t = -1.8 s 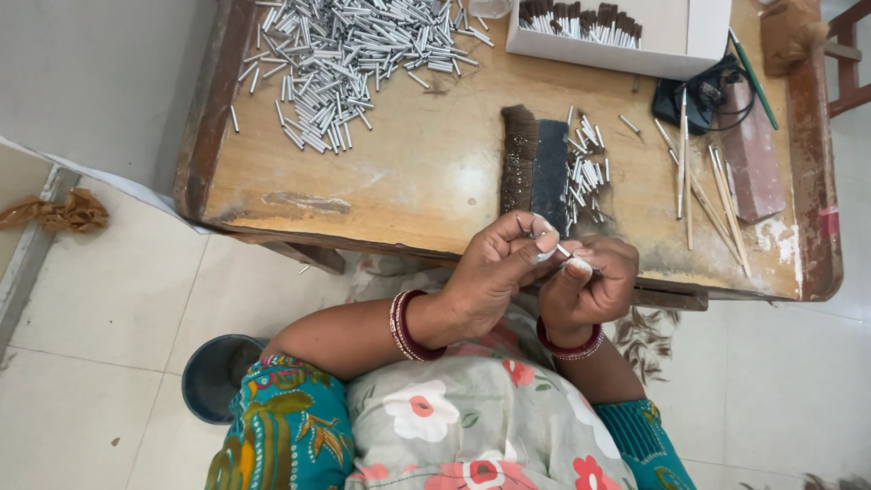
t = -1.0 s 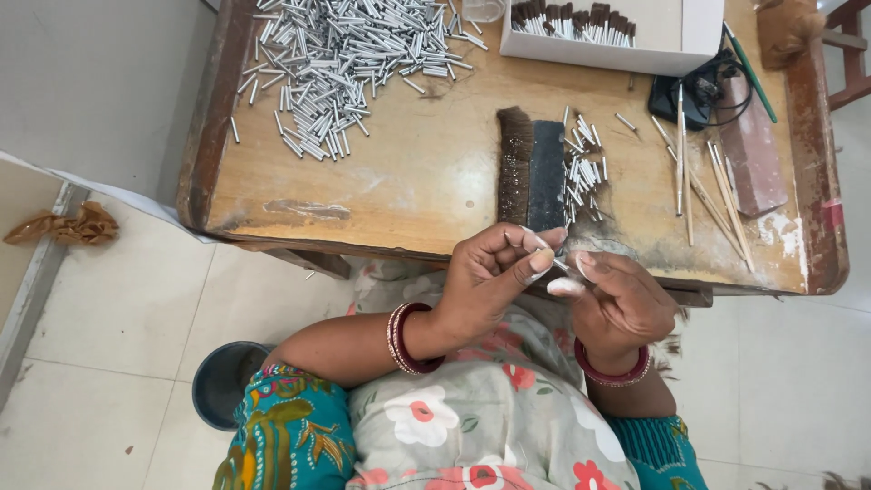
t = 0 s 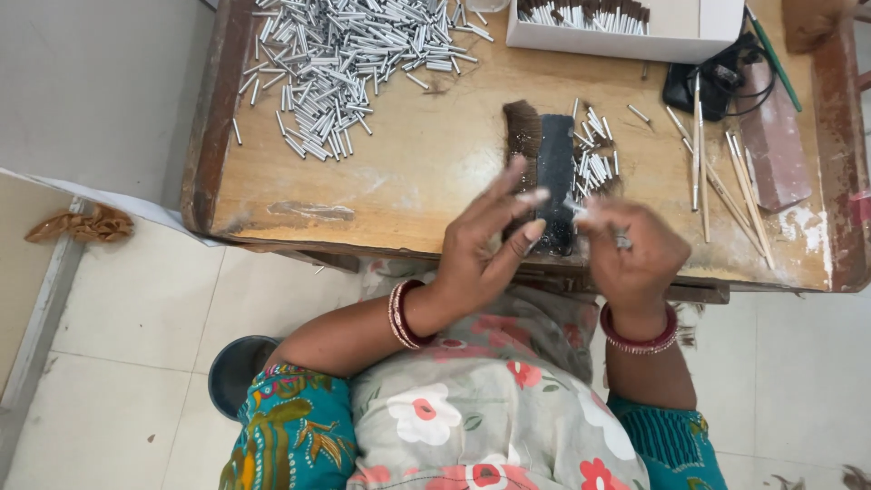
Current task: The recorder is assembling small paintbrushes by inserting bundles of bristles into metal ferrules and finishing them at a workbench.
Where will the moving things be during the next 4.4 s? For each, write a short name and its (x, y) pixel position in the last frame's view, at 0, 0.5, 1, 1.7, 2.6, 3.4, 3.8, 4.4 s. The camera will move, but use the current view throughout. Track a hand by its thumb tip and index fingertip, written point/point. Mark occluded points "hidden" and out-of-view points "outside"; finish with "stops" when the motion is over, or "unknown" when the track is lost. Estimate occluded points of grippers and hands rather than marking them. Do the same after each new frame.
small metal ferrule: hidden hidden hidden hidden hidden (572, 231) (565, 245) (561, 250)
tuft of brown bristles: hidden hidden (528, 241) (573, 247) (591, 260) (587, 242) (579, 255) (574, 258)
left hand: (538, 234)/(536, 195) (544, 246)/(521, 153) (483, 221)/(475, 174) (510, 242)/(506, 227) (521, 219)/(523, 204) (556, 222)/(558, 217) (543, 232)/(552, 231) (540, 246)/(545, 236)
right hand: (583, 216)/(590, 216) (553, 245)/(568, 224) (519, 233)/(525, 231) (555, 240)/(565, 234) (572, 252)/(580, 248) (591, 252)/(592, 243) (580, 259)/(588, 250) (575, 257)/(588, 255)

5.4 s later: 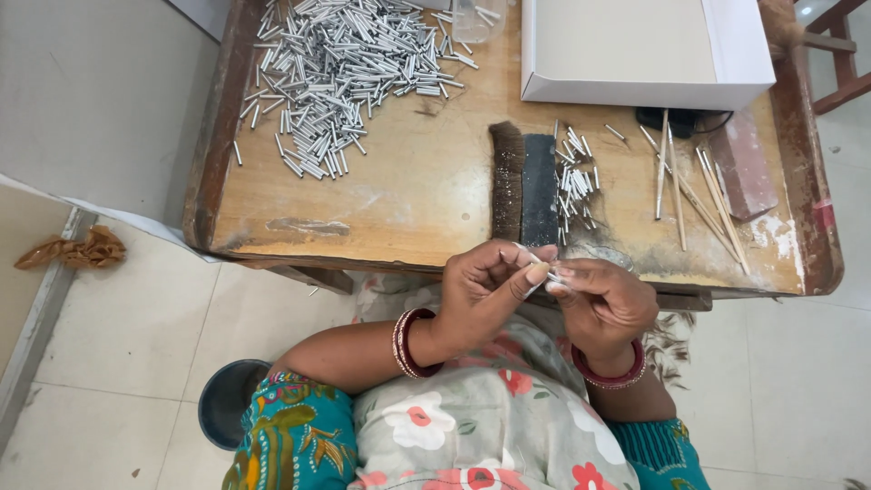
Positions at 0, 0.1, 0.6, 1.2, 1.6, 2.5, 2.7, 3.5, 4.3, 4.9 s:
empty white cardboard box: (644, 49) (644, 49) (666, 31) outside (608, 41) stops
tuft of brown bristles: hidden hidden hidden hidden hidden hidden (508, 262) (572, 270) (541, 279) (598, 278)
left hand: (534, 270)/(538, 268) (538, 268)/(542, 268) (462, 178)/(444, 145) (473, 190)/(463, 171) (486, 206)/(478, 173) (478, 235)/(447, 183) (483, 253)/(479, 206) (503, 271)/(497, 259) (533, 277)/(524, 284) (408, 105)/(409, 103)
right hand: (551, 276)/(567, 275) (551, 272)/(567, 274) (642, 126)/(665, 74) (672, 34)/(666, 38) (627, 95)/(640, 63) (520, 273)/(528, 264) (511, 267)/(514, 264) (560, 261)/(569, 253) (542, 277)/(550, 277) (585, 277)/(593, 271)

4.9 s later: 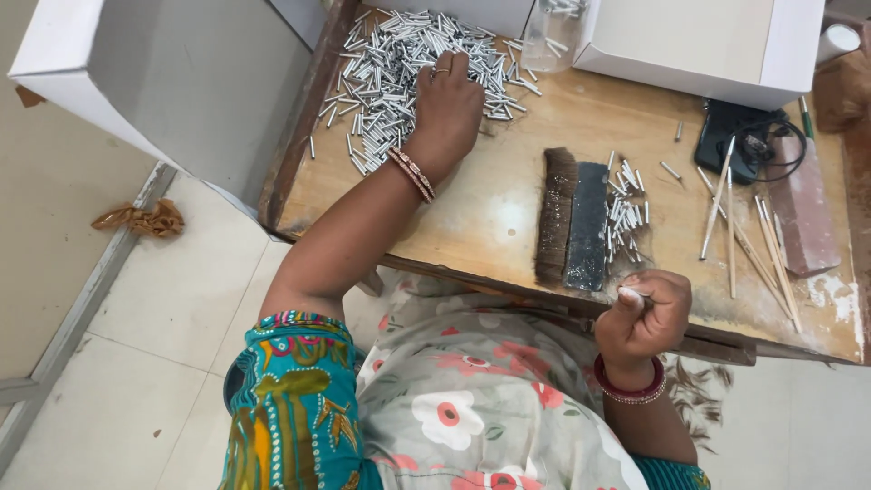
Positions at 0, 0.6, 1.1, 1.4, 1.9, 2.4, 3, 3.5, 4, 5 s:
tuft of brown bristles: (641, 293) (644, 293) (617, 282) (614, 288) (608, 291) (605, 289) hidden hidden hidden hidden
left hand: (469, 105)/(470, 104) (482, 115)/(484, 101) (590, 260)/(594, 260) (583, 265)/(589, 264) (582, 275)/(588, 268) (575, 276)/(579, 270) (578, 279)/(586, 275) (558, 252)/(558, 210) (578, 277)/(564, 202) (539, 270)/(534, 261)
right hand: (628, 289)/(635, 286) (627, 286)/(637, 284) (626, 291)/(626, 281) (619, 291)/(625, 285) (598, 285)/(618, 283) (607, 289)/(625, 281) (596, 282)/(608, 283) (623, 246)/(635, 240) (574, 279)/(591, 255) (568, 265)/(575, 267)

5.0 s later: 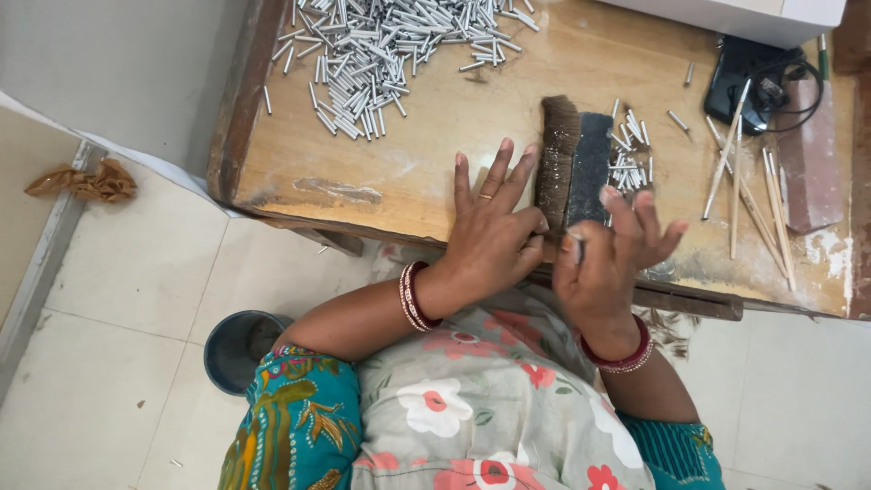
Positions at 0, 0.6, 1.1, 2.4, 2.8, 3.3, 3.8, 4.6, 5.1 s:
small metal ferrule: hidden hidden hidden (614, 246) (608, 260) (602, 261) (604, 270) hidden hidden
tuft of brown bristles: (578, 246) (585, 269) (590, 260) (628, 257) (623, 271) (617, 274) hidden hidden hidden
left hand: (537, 242)/(532, 233) (581, 266)/(569, 270) (581, 267)/(571, 271) (597, 232)/(601, 230) (585, 246)/(592, 244) (583, 255)/(588, 246) (585, 265)/(588, 256) (543, 256)/(570, 166) (540, 227)/(521, 158)
right hand: (568, 236)/(575, 237) (588, 272)/(594, 260) (576, 289)/(592, 251) (637, 266)/(634, 259) (628, 278)/(636, 269) (607, 285)/(640, 268) (601, 268)/(620, 268) (577, 261)/(601, 227) (567, 255)/(588, 242)

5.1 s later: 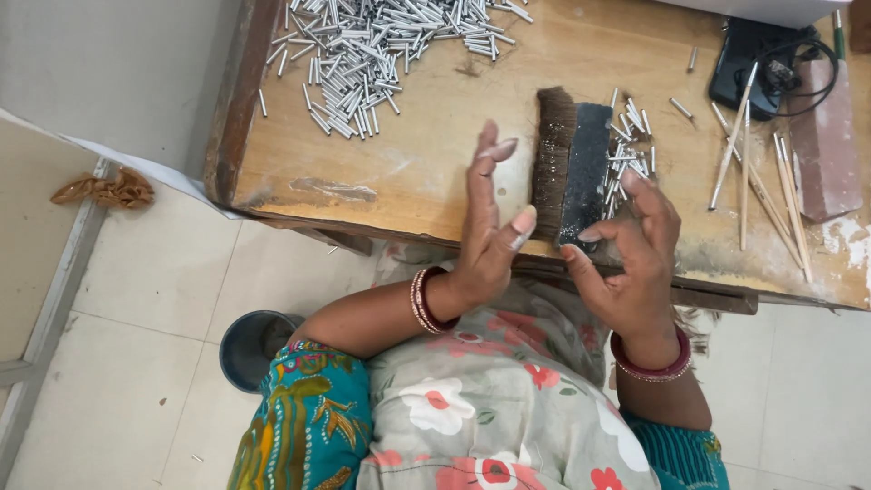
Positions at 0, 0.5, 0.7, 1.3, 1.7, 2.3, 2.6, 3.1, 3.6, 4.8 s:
small metal ferrule: hidden hidden hidden hidden hidden hidden hidden hidden (602, 206) (594, 256)
tuft of brown bristles: hidden (541, 226) (548, 227) (579, 260) (576, 264) (579, 257) (616, 260) (650, 253) (619, 239) (610, 266)
left hand: (532, 219)/(512, 149) (529, 239)/(532, 203) (538, 239)/(533, 219) (558, 252)/(546, 241) (566, 260)/(556, 263) (574, 260)/(562, 268) (560, 206)/(552, 203) (492, 45)/(489, 25) (592, 212)/(594, 202) (574, 250)/(577, 240)
right hand: (565, 246)/(585, 232) (546, 226)/(555, 229) (550, 224)/(559, 225) (581, 259)/(597, 258) (590, 263)/(594, 264) (573, 271)/(582, 254) (597, 254)/(603, 250) (630, 247)/(639, 240) (623, 250)/(623, 240) (595, 276)/(629, 261)

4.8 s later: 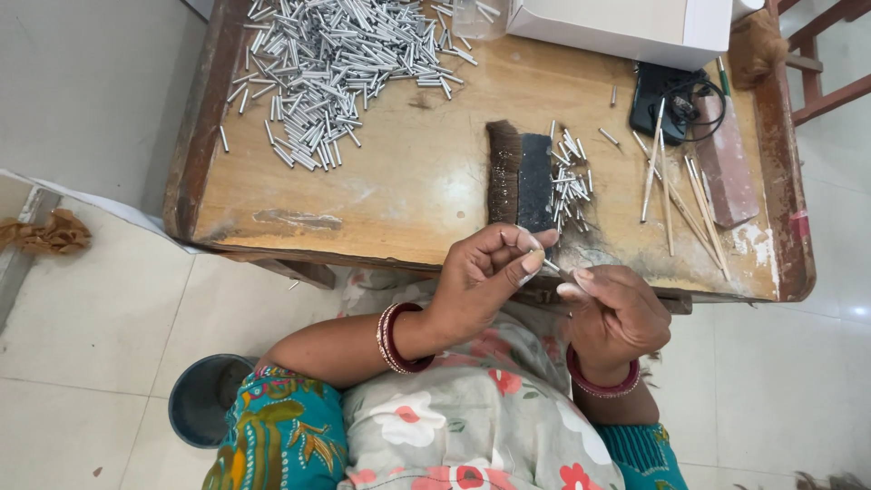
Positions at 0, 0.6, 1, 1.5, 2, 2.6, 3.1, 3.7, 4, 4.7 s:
small metal ferrule: (550, 265) (551, 271) (553, 274) (579, 213) hidden hidden hidden hidden hidden hidden
tuft of brown bristles: hidden hidden hidden hidden hidden (505, 244) (533, 254) (544, 268) (550, 267) (613, 276)
left hand: (532, 262)/(534, 253) (537, 269)/(541, 260) (535, 271)/(540, 265) (512, 242)/(515, 206) (524, 256)/(508, 189) (494, 254)/(494, 216) (498, 254)/(493, 245) (542, 274)/(531, 274) (537, 265)/(523, 272) (393, 82)/(395, 76)
right hand: (553, 285)/(580, 267) (551, 275)/(567, 270) (550, 273)/(565, 273) (578, 229)/(584, 227) (531, 267)/(549, 244) (509, 241)/(516, 249) (524, 246)/(531, 244) (542, 282)/(554, 262) (542, 270)/(549, 266) (598, 270)/(602, 265)

